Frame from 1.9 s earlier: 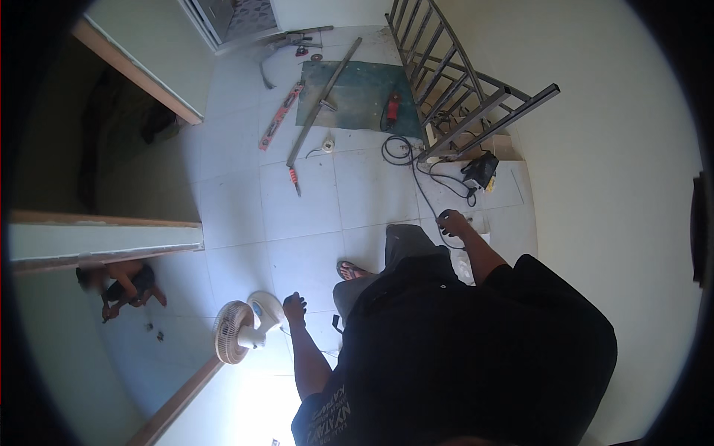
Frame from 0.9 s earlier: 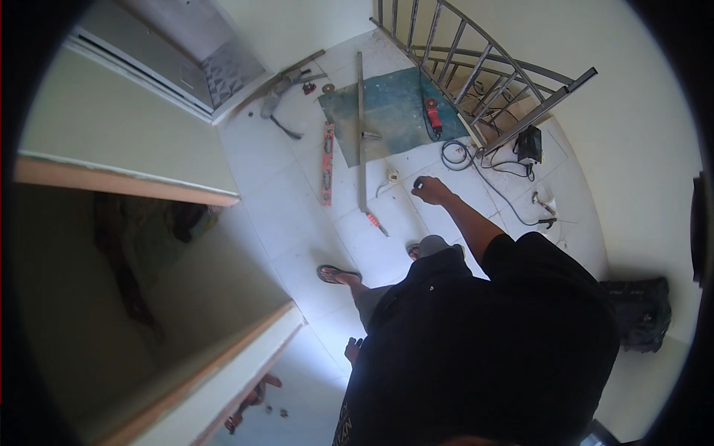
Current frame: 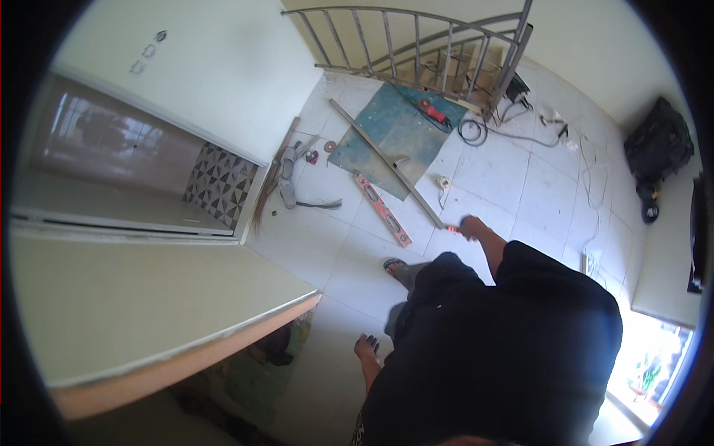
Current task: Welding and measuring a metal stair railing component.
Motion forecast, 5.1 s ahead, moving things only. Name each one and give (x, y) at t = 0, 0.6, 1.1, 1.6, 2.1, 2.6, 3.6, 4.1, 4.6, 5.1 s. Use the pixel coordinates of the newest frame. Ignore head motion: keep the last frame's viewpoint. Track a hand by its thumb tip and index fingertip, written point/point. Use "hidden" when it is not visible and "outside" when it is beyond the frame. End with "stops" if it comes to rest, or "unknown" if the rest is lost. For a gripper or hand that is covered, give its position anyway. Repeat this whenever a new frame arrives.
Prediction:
left hand: (360, 336)/(364, 335) (290, 268)/(294, 270) (268, 226)/(271, 230) (303, 191)/(304, 197) (336, 75)/(335, 79) (358, 23)/(354, 23) (374, 25)/(367, 29) (377, 24)/(369, 28) (348, 22)/(342, 25) (348, 24)/(343, 27)
right hand: (451, 230)/(458, 232) (416, 228)/(422, 230) (414, 250)/(418, 255) (440, 198)/(443, 204) (428, 42)/(432, 36) (421, 36)/(421, 32) (413, 40)/(423, 39) (418, 38)/(422, 38) stops

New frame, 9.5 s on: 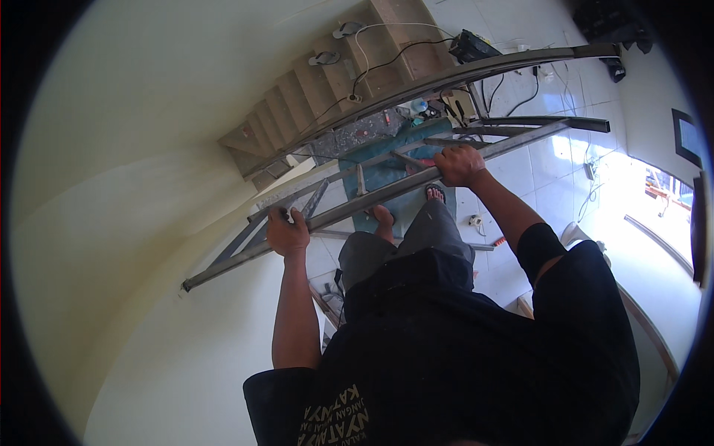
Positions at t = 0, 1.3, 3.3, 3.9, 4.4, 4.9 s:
left hand: (293, 208)/(287, 216) (291, 207)/(280, 214) (361, 190)/(337, 180) (389, 161)/(352, 172) (384, 156)/(351, 169) (392, 168)/(363, 197)
right hand: (443, 167)/(445, 162) (435, 170)/(437, 163) (469, 212)/(472, 196) (512, 270)/(514, 267) (519, 273)/(519, 271) (563, 241)/(562, 238)

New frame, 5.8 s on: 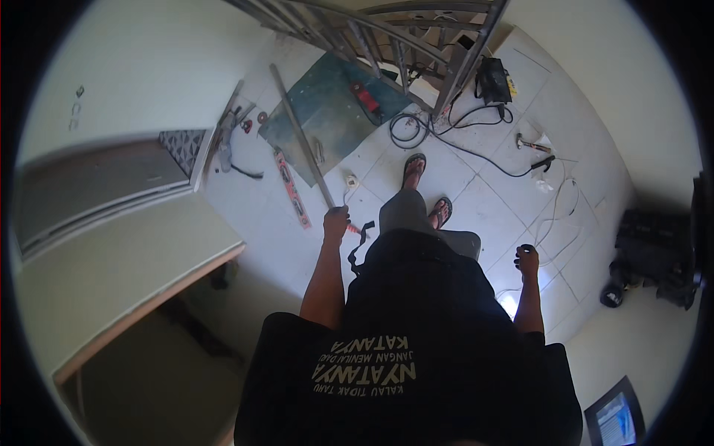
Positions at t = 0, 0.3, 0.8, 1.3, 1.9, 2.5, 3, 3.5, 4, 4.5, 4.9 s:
white tape measure: (351, 182) (351, 182) (351, 182) (351, 182) (388, 186) (378, 167) (534, 198) (505, 100) (547, 113) (532, 105) (540, 145)
left hand: (345, 206)/(346, 208) (360, 270)/(363, 273) (355, 257)/(359, 261) (364, 189)/(349, 194) (402, 193)/(386, 185) (371, 150)/(374, 149) (200, 55)/(201, 54) (299, 2)/(313, 5) outside outside outside
right hand: (515, 249)/(516, 247) (513, 228)/(516, 225) (485, 211)/(491, 203) (487, 224)/(491, 223) (434, 193)/(438, 187) (376, 160)/(375, 150) (522, 211)/(515, 212) (510, 131)/(510, 140) (566, 193)/(564, 196) (541, 146)/(541, 153) (527, 122)/(529, 127)

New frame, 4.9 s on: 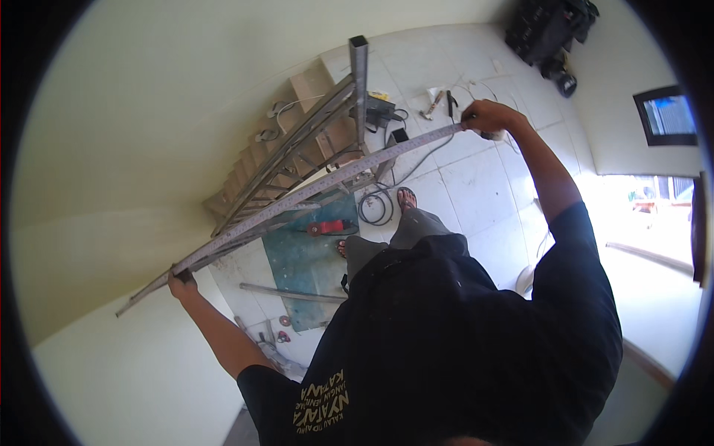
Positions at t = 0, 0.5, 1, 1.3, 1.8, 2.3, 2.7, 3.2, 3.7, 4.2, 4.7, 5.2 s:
white tape measure: (491, 130) (472, 134) (465, 132) (469, 133) (503, 160) (499, 205) (470, 216) (447, 214) (430, 210) (426, 196) (418, 196) (416, 196)
left hand: (168, 271)/(170, 262) (159, 275)/(161, 266) (171, 270)/(176, 260) (231, 239)/(239, 241) (200, 240)/(209, 233) (225, 172)/(243, 160) (423, 163)/(414, 161) (384, 172)/(379, 172) (357, 198)/(352, 198) (323, 264)/(322, 266) (325, 250)/(322, 251) (327, 256)/(325, 258)
right hand: (467, 127)/(467, 125) (449, 131)/(449, 129) (443, 129)/(442, 126) (444, 131)/(444, 129) (477, 163)/(477, 163) (466, 200)/(466, 205) (449, 197)/(442, 203) (435, 180)/(429, 198) (416, 177)/(412, 197) (413, 164)/(409, 183) (402, 164)/(400, 182) (403, 164)/(400, 182)

